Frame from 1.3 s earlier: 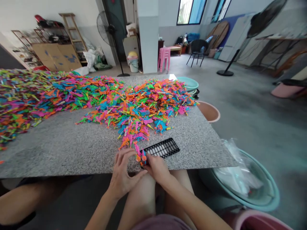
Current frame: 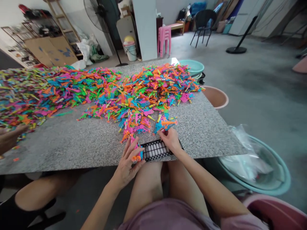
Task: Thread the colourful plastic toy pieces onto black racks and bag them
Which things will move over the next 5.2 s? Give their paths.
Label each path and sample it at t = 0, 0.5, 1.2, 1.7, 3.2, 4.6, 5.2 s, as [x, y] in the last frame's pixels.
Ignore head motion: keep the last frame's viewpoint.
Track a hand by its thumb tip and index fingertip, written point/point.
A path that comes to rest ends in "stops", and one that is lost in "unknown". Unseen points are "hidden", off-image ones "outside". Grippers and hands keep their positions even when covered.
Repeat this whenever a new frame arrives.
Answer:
blue and orange toy pieces: [165, 125] [150, 134] [138, 138] [139, 138] [142, 139] [159, 132] [138, 149]
right hand: [156, 134]/[157, 136] [142, 142]/[144, 143] [141, 145]/[139, 144] [141, 146]/[138, 144] [142, 143]/[139, 140] [156, 139]/[157, 138] [143, 160]/[141, 153]

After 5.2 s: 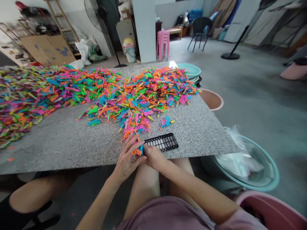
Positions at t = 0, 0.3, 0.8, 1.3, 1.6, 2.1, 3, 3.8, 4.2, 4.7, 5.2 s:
pink and blue toy pieces: [166, 122] [166, 120] [160, 124] [144, 137] [141, 137] [138, 142] [141, 142] hidden hidden hidden hidden
pink and blue toy pieces: hidden hidden hidden hidden hidden hidden [177, 124] [151, 140] [140, 146] stops
orange and pink toy pieces: hidden hidden hidden hidden hidden hidden [164, 121] [164, 121] [164, 121] [160, 123] [142, 134]
left hand: [144, 155]/[143, 143] [143, 153]/[143, 145] [141, 154]/[141, 146] [141, 154]/[141, 147] [142, 154]/[143, 147] [138, 153]/[138, 150] [139, 151]/[140, 148] [139, 153]/[139, 147] [145, 157]/[144, 141] [141, 152]/[142, 144] [137, 153]/[140, 146]
right hand: [143, 159]/[141, 152] [172, 124]/[167, 122] [153, 136]/[155, 136] [141, 141]/[138, 136] [140, 139]/[137, 136] [159, 127]/[155, 128] [176, 123]/[180, 123] [146, 152]/[146, 148] [144, 155]/[141, 146] [159, 125]/[164, 118] [140, 141]/[139, 138]

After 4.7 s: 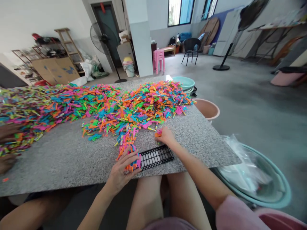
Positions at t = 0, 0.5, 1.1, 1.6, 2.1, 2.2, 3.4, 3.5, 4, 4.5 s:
black plastic rack: [153, 158] [153, 159] [149, 159] [146, 158] [150, 157] [150, 157] [149, 157] [149, 158] [148, 159] [148, 153]
orange and pink toy pieces: [158, 134] [140, 147] [136, 154] hidden hidden hidden hidden hidden hidden hidden
pink, blue and orange toy pieces: hidden hidden hidden [151, 141] [144, 158] [144, 158] [137, 161] [136, 161] hidden hidden
green and orange toy pieces: hidden hidden hidden hidden hidden hidden [169, 125] [172, 126] [155, 142] [136, 149]
right hand: [157, 137]/[163, 129] [139, 154]/[138, 151] [141, 141]/[140, 137] [149, 152]/[149, 150] [141, 169]/[142, 168] [141, 168]/[140, 166] [169, 133]/[169, 135] [169, 136]/[170, 138] [143, 149]/[147, 144] [133, 152]/[133, 152]

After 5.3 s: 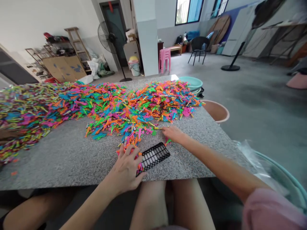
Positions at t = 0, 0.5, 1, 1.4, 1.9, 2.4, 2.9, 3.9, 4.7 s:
black plastic rack: [151, 158] [148, 162] [150, 160] [150, 162] [148, 166] [148, 163] [146, 165] stops
green and pink toy pieces: [167, 141] [155, 155] [140, 164] [139, 164] hidden hidden hidden hidden hidden
green and pink toy pieces: hidden hidden hidden hidden [146, 149] [138, 160] [135, 168] hidden hidden
left hand: [144, 171]/[142, 164] [138, 175]/[143, 163] [141, 170]/[145, 159] [141, 168]/[143, 163] [133, 172]/[141, 164] [135, 170]/[142, 162] [134, 187]/[141, 168] [138, 175]/[142, 167] [137, 177]/[142, 166]
right hand: [166, 133]/[165, 136] [149, 166]/[149, 163] [144, 171]/[141, 165] [159, 129]/[155, 126] [142, 157]/[141, 153] [137, 159]/[133, 153] [155, 124]/[151, 122] [142, 173]/[145, 171] [143, 172]/[144, 169]

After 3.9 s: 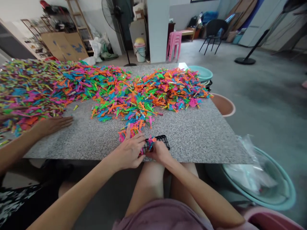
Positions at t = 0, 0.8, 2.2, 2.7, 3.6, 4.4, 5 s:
blue, pink and orange toy pieces: [151, 144] [151, 147] [142, 151] [142, 151] [142, 151] hidden hidden
orange and blue toy pieces: hidden hidden hidden [171, 119] [147, 138] [142, 149] hidden
green and pink toy pieces: hidden hidden [151, 131] [151, 131] [151, 131] [151, 131] [152, 153]
right hand: [146, 154]/[148, 152] [147, 153]/[148, 151] [151, 123]/[146, 119] [173, 122]/[175, 118] [146, 143]/[144, 139] [146, 123]/[145, 124] [148, 156]/[146, 152]

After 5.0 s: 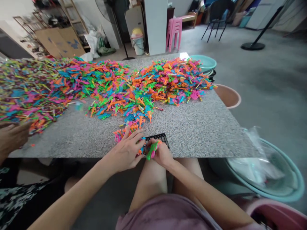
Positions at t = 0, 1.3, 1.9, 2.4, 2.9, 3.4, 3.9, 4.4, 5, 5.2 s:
green and pink toy pieces: [153, 150] [144, 148] [144, 148] [142, 149] hidden hidden hidden hidden hidden hidden
orange and blue toy pieces: hidden [157, 115] [171, 122] [147, 134] [143, 137] [143, 141] hidden hidden hidden hidden
blue and orange toy pieces: hidden hidden hidden hidden hidden hidden [168, 124] [151, 147] [146, 148] [145, 147]
pink and blue toy pieces: hidden hidden hidden hidden hidden hidden [155, 122] [155, 122] [160, 127] [161, 129]
right hand: [149, 153]/[147, 149] [161, 120]/[159, 117] [174, 125]/[175, 124] [145, 140]/[141, 133] unknown

